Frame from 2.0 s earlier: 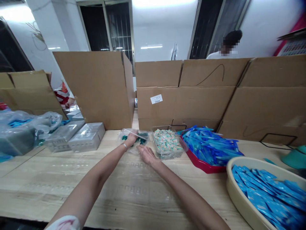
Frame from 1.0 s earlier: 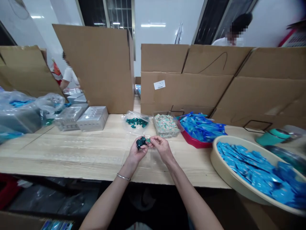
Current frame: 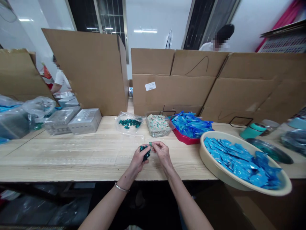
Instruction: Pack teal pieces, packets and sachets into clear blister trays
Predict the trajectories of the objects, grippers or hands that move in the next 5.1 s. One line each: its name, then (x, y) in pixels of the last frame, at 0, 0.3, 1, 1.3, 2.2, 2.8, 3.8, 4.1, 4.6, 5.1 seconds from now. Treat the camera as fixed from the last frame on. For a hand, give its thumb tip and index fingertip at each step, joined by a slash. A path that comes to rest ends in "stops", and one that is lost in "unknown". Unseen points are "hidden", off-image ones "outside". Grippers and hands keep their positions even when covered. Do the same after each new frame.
handful of dark teal pieces: (145, 152) (148, 155) (144, 150) (147, 152) (149, 157) (143, 160) (127, 169) (124, 160) (134, 160) (138, 156)
light green-teal piece: (151, 144) (152, 146) (150, 147) (153, 149) (159, 152) (163, 144) stops
teal piece: hidden hidden hidden hidden hidden hidden (131, 147) (132, 146) (138, 150) (143, 151)
left hand: (150, 147)/(149, 146) (153, 149)/(153, 149) (148, 149)/(149, 150) (150, 151)/(151, 151) (154, 156)/(154, 155) (146, 152)/(148, 153) (131, 159)/(134, 159) (126, 152)/(130, 151) (138, 152)/(141, 153) (143, 154)/(144, 154)
right hand: (152, 143)/(152, 144) (155, 145)/(154, 146) (156, 149)/(153, 145) (155, 150)/(151, 147) (163, 151)/(161, 151) (165, 145)/(163, 146) (133, 148)/(131, 148) (135, 145)/(134, 146) (143, 150)/(140, 154) (145, 154)/(144, 148)

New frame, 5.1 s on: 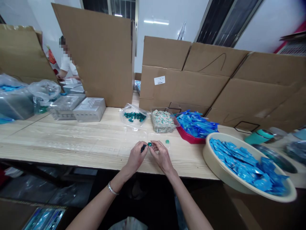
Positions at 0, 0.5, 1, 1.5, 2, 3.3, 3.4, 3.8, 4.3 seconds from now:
handful of dark teal pieces: (143, 148) (147, 150) (152, 158) (148, 165) (148, 165) (149, 159) (150, 159) (148, 160) (147, 162)
teal piece: (150, 144) (152, 147) (159, 154) (169, 155) (172, 154) hidden hidden (171, 153) (171, 153)
teal piece: hidden hidden hidden hidden hidden (156, 149) (156, 150) (156, 152) (164, 141)
left hand: (148, 147)/(149, 147) (149, 148)/(151, 148) (155, 157)/(157, 156) (154, 157)/(154, 159) (154, 157)/(154, 157) (153, 149)/(155, 150) (154, 149)/(156, 151) (154, 151)/(155, 153) (152, 152)/(154, 153)
right hand: (151, 147)/(149, 141) (153, 148)/(150, 143) (163, 154)/(162, 151) (171, 158)/(169, 153) (174, 156)/(173, 153) (159, 151)/(159, 149) (159, 151)/(158, 148) (157, 155)/(155, 150) (166, 141)/(163, 139)

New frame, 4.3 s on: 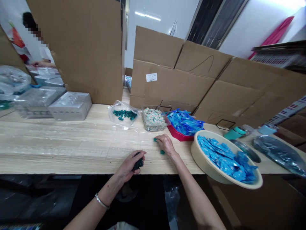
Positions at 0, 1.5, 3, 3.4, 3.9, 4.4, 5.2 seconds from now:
handful of dark teal pieces: (138, 164) (139, 160) (140, 159) (140, 165) (138, 162) (139, 155) (138, 148)
left hand: (143, 153)/(145, 153) (145, 151)/(146, 152) (145, 152)/(146, 153) (147, 164)/(147, 165) (139, 149)/(145, 152) (139, 143)/(144, 145) (146, 148)/(143, 145)
right hand: (157, 139)/(154, 138) (148, 150)/(146, 147) (152, 139)/(151, 140) (153, 166)/(153, 160) (155, 162)/(152, 158) (145, 158)/(141, 152) (148, 146)/(149, 144)

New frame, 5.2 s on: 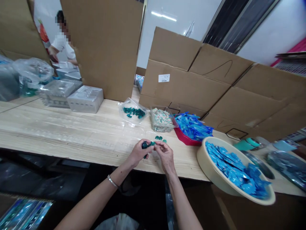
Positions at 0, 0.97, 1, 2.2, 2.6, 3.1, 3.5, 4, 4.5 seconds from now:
teal piece: (153, 144) (154, 141) (154, 141) (159, 140) (156, 149) (154, 142) (152, 144) (150, 146) (150, 148)
left hand: (153, 146)/(151, 143) (149, 142)/(149, 140) (149, 142)/(149, 140) (146, 139)/(147, 139) (155, 147)/(153, 151) (151, 144)/(151, 144) (150, 145)/(150, 142) (147, 146)/(148, 146) (148, 148)/(150, 146)
right hand: (155, 145)/(156, 143) (158, 140)/(160, 138) (158, 140)/(160, 138) (164, 141)/(164, 138) (160, 145)/(156, 145) (156, 145)/(158, 139) (155, 145)/(154, 144) (153, 148)/(151, 141) (153, 148)/(152, 143)

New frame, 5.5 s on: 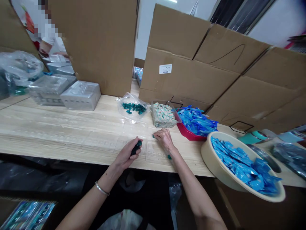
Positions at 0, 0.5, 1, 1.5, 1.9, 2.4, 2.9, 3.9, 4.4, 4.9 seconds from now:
handful of dark teal pieces: (136, 148) (139, 148) (137, 145) (136, 149) (131, 152) (132, 150) (134, 149) (133, 142) stops
teal piece: hidden (143, 141) (145, 139) (145, 145) (150, 135) (150, 136) hidden hidden hidden (149, 137)
left hand: (138, 139)/(142, 142) (141, 139)/(146, 138) (144, 142)/(145, 138) (143, 145)/(143, 145) (138, 146)/(139, 147) (134, 139)/(140, 142) (136, 137)/(143, 142) (141, 139)/(142, 138) (141, 142)/(143, 139) (138, 142)/(140, 141)
right hand: (154, 137)/(153, 137) (145, 144)/(144, 141) (147, 142)/(146, 137) (150, 143)/(148, 141) (151, 134)/(150, 135) (149, 136)/(148, 135) (140, 141)/(138, 141) (145, 142)/(142, 142) (145, 142)/(144, 144) (143, 145)/(141, 144)

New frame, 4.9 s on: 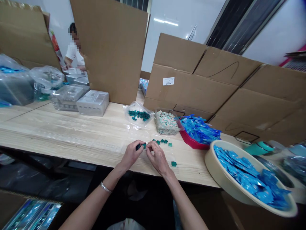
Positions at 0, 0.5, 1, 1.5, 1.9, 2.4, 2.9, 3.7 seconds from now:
handful of dark teal pieces: (138, 147) (135, 150) (130, 148) (132, 149) (135, 147) (133, 145) (134, 147) (126, 150)
teal piece: (144, 146) (149, 140) (147, 134) (146, 134) (145, 134) (145, 134) (145, 134) hidden
left hand: (144, 146)/(146, 144) (142, 148)/(141, 147) (138, 146)/(138, 148) (131, 137)/(139, 140) (134, 136)/(141, 142) (139, 142)/(140, 141) (139, 144)/(140, 143) (127, 139)/(132, 141)
right hand: (148, 148)/(147, 147) (151, 141)/(150, 139) (148, 134)/(146, 135) (146, 135)/(145, 134) (138, 143)/(136, 140) (142, 142)/(139, 139) (142, 144)/(141, 142) (143, 134)/(142, 134)

